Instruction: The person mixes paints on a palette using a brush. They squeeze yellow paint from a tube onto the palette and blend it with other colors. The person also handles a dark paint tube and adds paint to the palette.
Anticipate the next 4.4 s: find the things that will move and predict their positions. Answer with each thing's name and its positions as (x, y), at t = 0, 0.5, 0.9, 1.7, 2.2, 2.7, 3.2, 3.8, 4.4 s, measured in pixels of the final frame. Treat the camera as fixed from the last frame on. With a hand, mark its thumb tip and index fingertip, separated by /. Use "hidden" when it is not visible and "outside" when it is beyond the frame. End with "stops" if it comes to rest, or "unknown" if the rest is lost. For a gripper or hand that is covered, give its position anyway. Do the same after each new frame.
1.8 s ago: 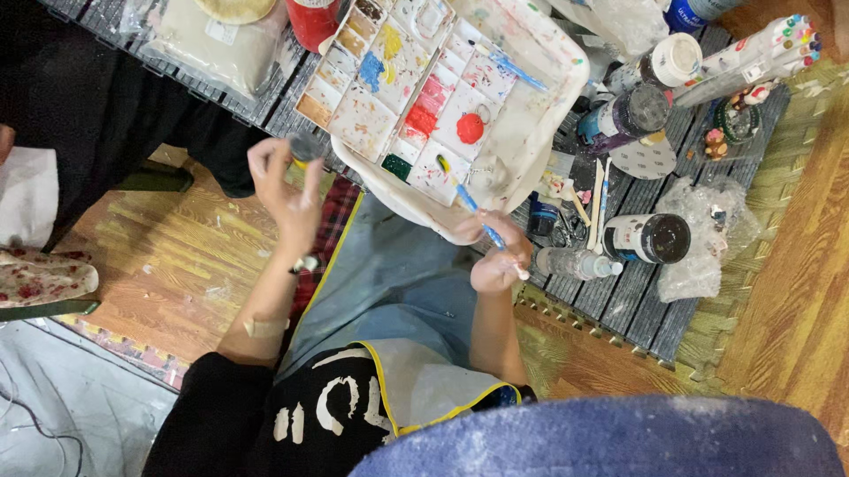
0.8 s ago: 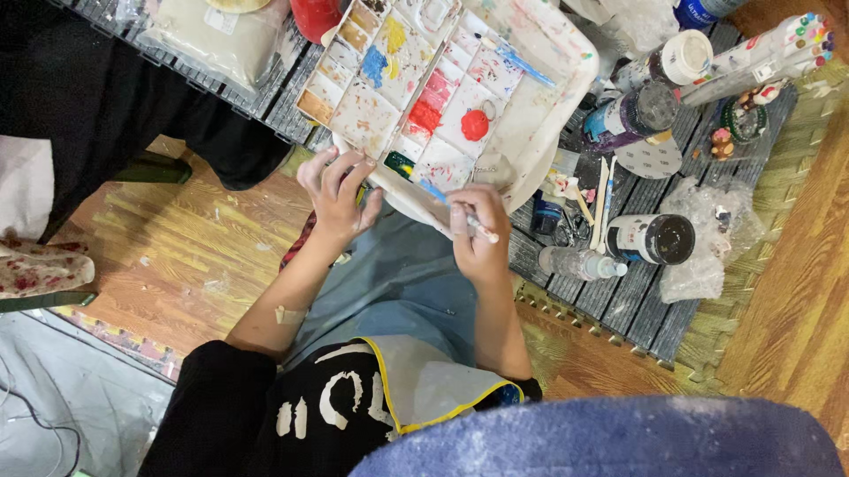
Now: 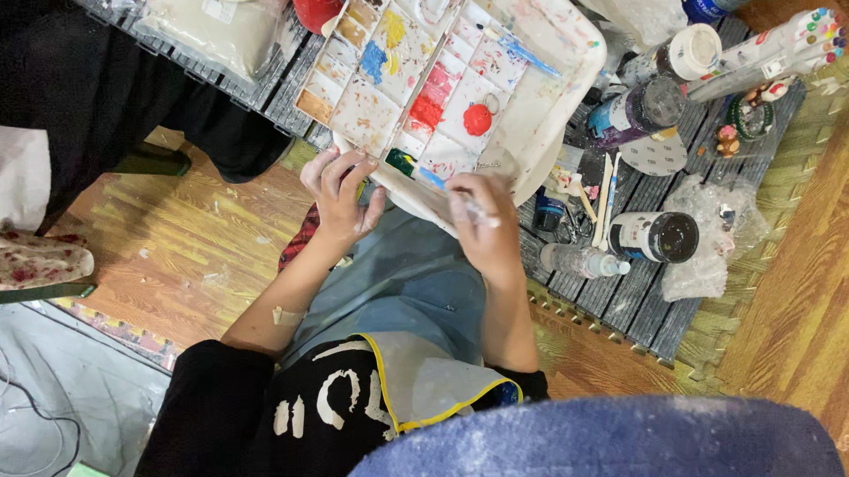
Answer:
blue paintbrush with white end: (451, 193) (447, 209) (444, 218) (446, 214) (440, 217) stops
dark paint bottle with white cap: (678, 57) (678, 57) (678, 57) (678, 57) (678, 57) hidden hidden hidden (757, 113)
left hand: (382, 187)/(371, 165) (384, 188)/(375, 164) (385, 190)/(372, 163) (384, 187)/(373, 163) (399, 201)/(390, 181) (398, 202)/(391, 183) (397, 205)/(386, 184) (466, 227)/(470, 210) (415, 190)/(418, 167)
right hand: (456, 193)/(455, 186) (439, 215)/(449, 203) (432, 230)/(444, 212) (440, 242)/(464, 223) (537, 194)/(566, 177) (531, 186)/(553, 164) (637, 247)/(668, 268) (653, 268)/(724, 276) (762, 75)/(846, 57)

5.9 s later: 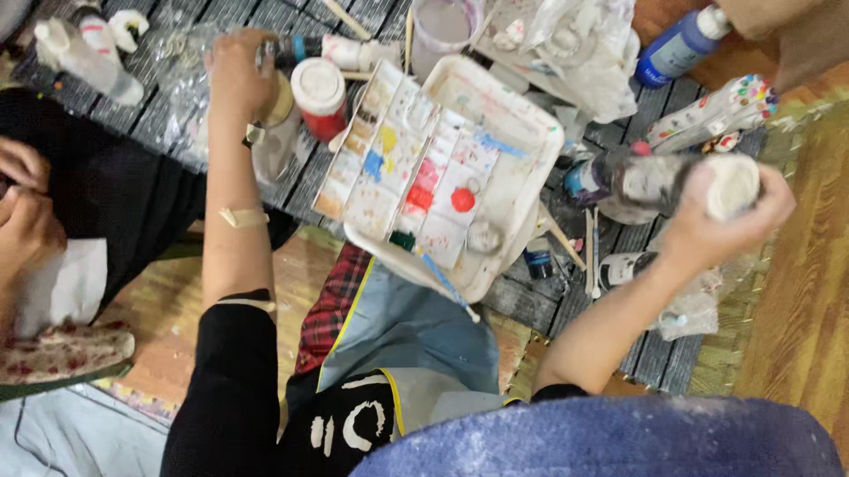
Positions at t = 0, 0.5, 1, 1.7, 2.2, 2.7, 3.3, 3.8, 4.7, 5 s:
Mont Marte paint tube with blue band: (272, 53) outside (400, 147) (430, 184) (425, 213) (427, 247) (410, 226) (391, 213) (342, 165) (397, 148)
black tube cap: (312, 48) (365, 87) (454, 152) (488, 204) (480, 251) (479, 255) (459, 229) (442, 214) (496, 269) (492, 274)
dark paint bottle with white cap: (690, 186) (688, 130) (653, 103) (645, 92) stops
left hand: (272, 60)/(272, 36) (257, 18)/outside (418, 183)/(426, 123) (433, 204)/(464, 172) (437, 240)/(474, 215) (441, 261)/(444, 238) (435, 256)/(440, 210) (420, 241)/(422, 197) (371, 211)/(388, 191) (399, 214)/(416, 198)
right hand: (698, 171)/(751, 165) (685, 102)/(747, 107) (640, 92)/(694, 57) (545, 162)/(553, 142) (482, 246)/(481, 240) (475, 232)/(475, 233) (453, 244)/(461, 222) (432, 221)/(434, 194) (503, 274)/(509, 258) (458, 201)/(466, 156)

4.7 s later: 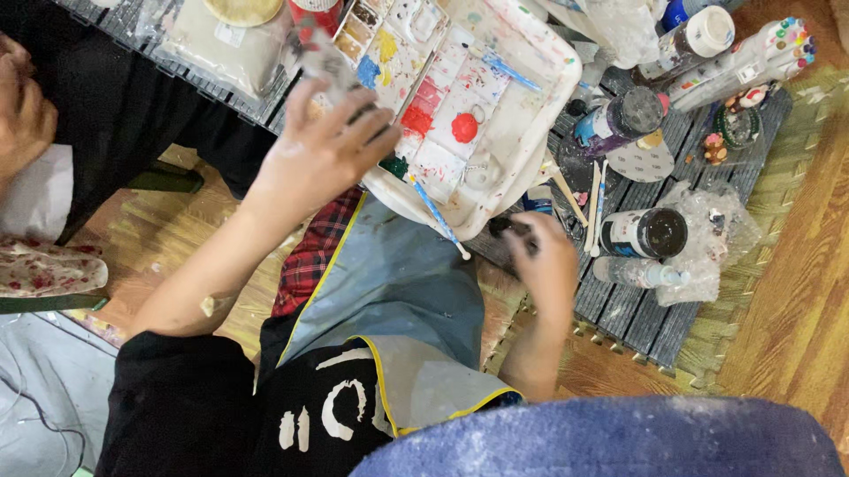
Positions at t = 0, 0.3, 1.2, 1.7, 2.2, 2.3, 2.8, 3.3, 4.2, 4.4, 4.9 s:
Mont Marte paint tube with blue band: (340, 87) (405, 73) (406, 105) (399, 105) (396, 106) (396, 107) (391, 113) (385, 117) (380, 104) (379, 110) (377, 111)
left hand: (370, 146)/(390, 124) (401, 153)/(422, 135) (393, 149)/(385, 122) (392, 146)/(381, 132) (390, 144)/(369, 139) (389, 143)/(367, 144) (379, 134)/(366, 135) (381, 134)/(358, 133) (377, 147)/(363, 106) (376, 147)/(367, 108) (376, 149)/(365, 115)
right hand: (507, 234)/(516, 217) (469, 143)/(483, 91) (406, 106)/(407, 77) (397, 105)/(403, 82) (393, 105)/(397, 74) (393, 104)/(396, 74) (394, 130)/(399, 108) (395, 127)/(395, 114) (396, 141)/(403, 101) stops

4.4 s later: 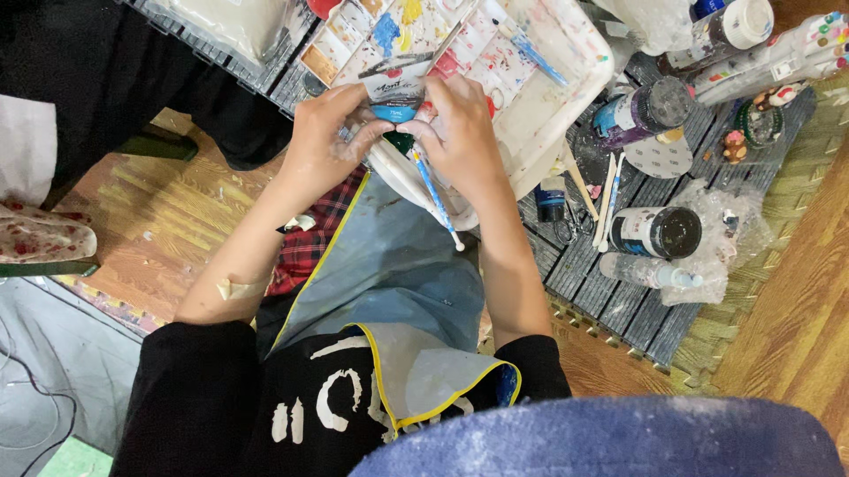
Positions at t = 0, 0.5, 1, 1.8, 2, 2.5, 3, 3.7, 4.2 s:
blue paintbrush with white end: (436, 197) (436, 197) (436, 197) (436, 197) (436, 197) (458, 195) (456, 192) (458, 182) (459, 181)
Mont Marte paint tube with blue band: (395, 87) (394, 89) (391, 81) (378, 70) (374, 67) (362, 67) (354, 67) (353, 69) (347, 63)
left hand: (390, 129)/(384, 86) (390, 131)/(381, 93) (391, 135)/(378, 98) (381, 113)/(374, 88) (380, 108)/(373, 82) (375, 111)/(365, 85) (370, 110)/(361, 89) (372, 112)/(363, 93) (367, 109)/(356, 90)
right hand: (408, 123)/(421, 79) (407, 127)/(419, 80) (407, 134)/(419, 83) (460, 180)/(468, 164) (438, 240)/(469, 216) (482, 223)/(484, 213) (488, 214)/(486, 204) (489, 207)/(486, 195) (490, 205)/(486, 193)

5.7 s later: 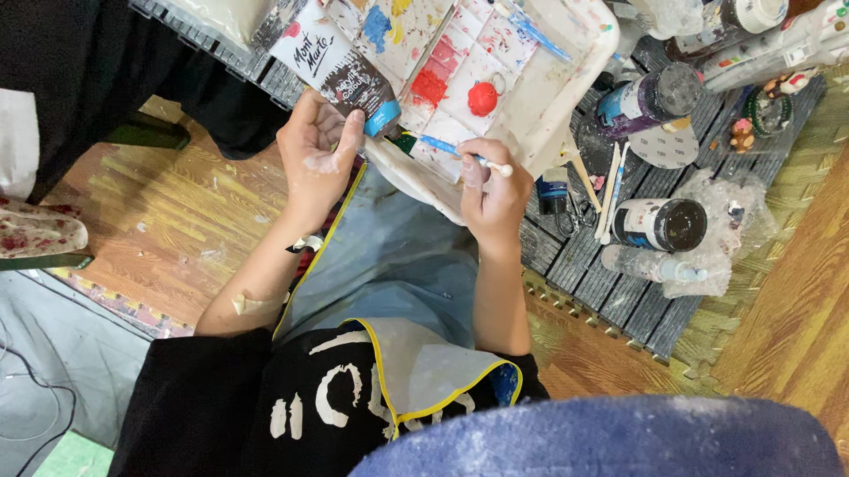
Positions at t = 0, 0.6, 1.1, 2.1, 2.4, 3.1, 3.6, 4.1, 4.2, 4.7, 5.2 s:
Mont Marte paint tube with blue band: (332, 66) (331, 66) (332, 66) (333, 68) (319, 77) (335, 66) (367, 46) (375, 45) (379, 45) (383, 46) (376, 45)
left hand: (360, 114)/(349, 97) (361, 113)/(350, 95) (362, 114)/(351, 97) (361, 118)/(347, 91) (353, 120)/(325, 74) (364, 94)/(369, 74) (398, 25)/(396, 71) (402, 29)/(398, 71) (407, 32)/(403, 75) (413, 35)/(408, 78) (404, 31)/(413, 35)

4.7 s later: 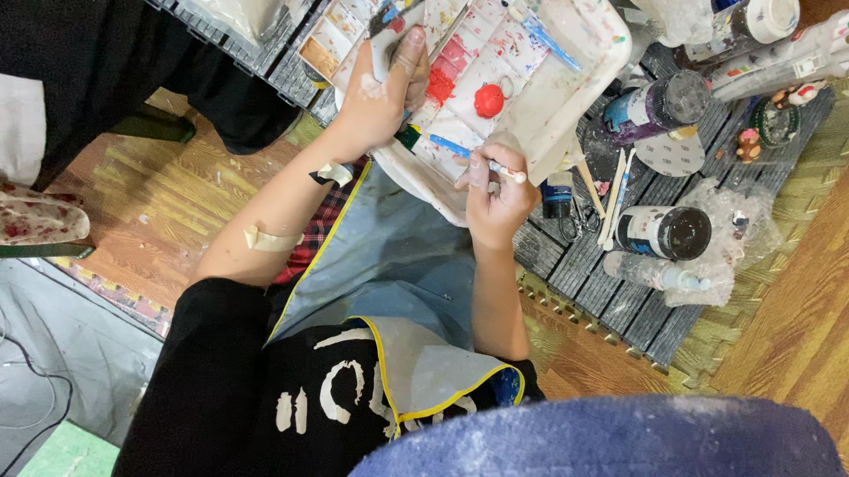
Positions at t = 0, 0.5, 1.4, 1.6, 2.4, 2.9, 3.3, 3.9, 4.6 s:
blue paintbrush with white end: (474, 156) (474, 153) (470, 153) (469, 153) (468, 153) (462, 158) (456, 159) (465, 161) (450, 163)
Mont Marte paint tube with blue band: (391, 46) (384, 45) (380, 45) (381, 45) (367, 45) (365, 46) (343, 48) (303, 60) (298, 97)
left hand: (422, 36)/(415, 78) (413, 32)/(421, 36) (407, 27)/(409, 64) (404, 26)/(402, 62) (400, 24)/(401, 54) (398, 30)/(402, 56) (366, 13)/(372, 62) (290, 19)/(318, 51) (291, 82)/(322, 89)
right hand: (476, 153)/(481, 149) (478, 151)/(484, 149) (475, 154)/(480, 147) (475, 153)/(480, 146) (476, 152)/(480, 146) (469, 158)/(472, 152) (465, 161)/(466, 155) (473, 165)/(476, 158) (463, 171)/(462, 162)

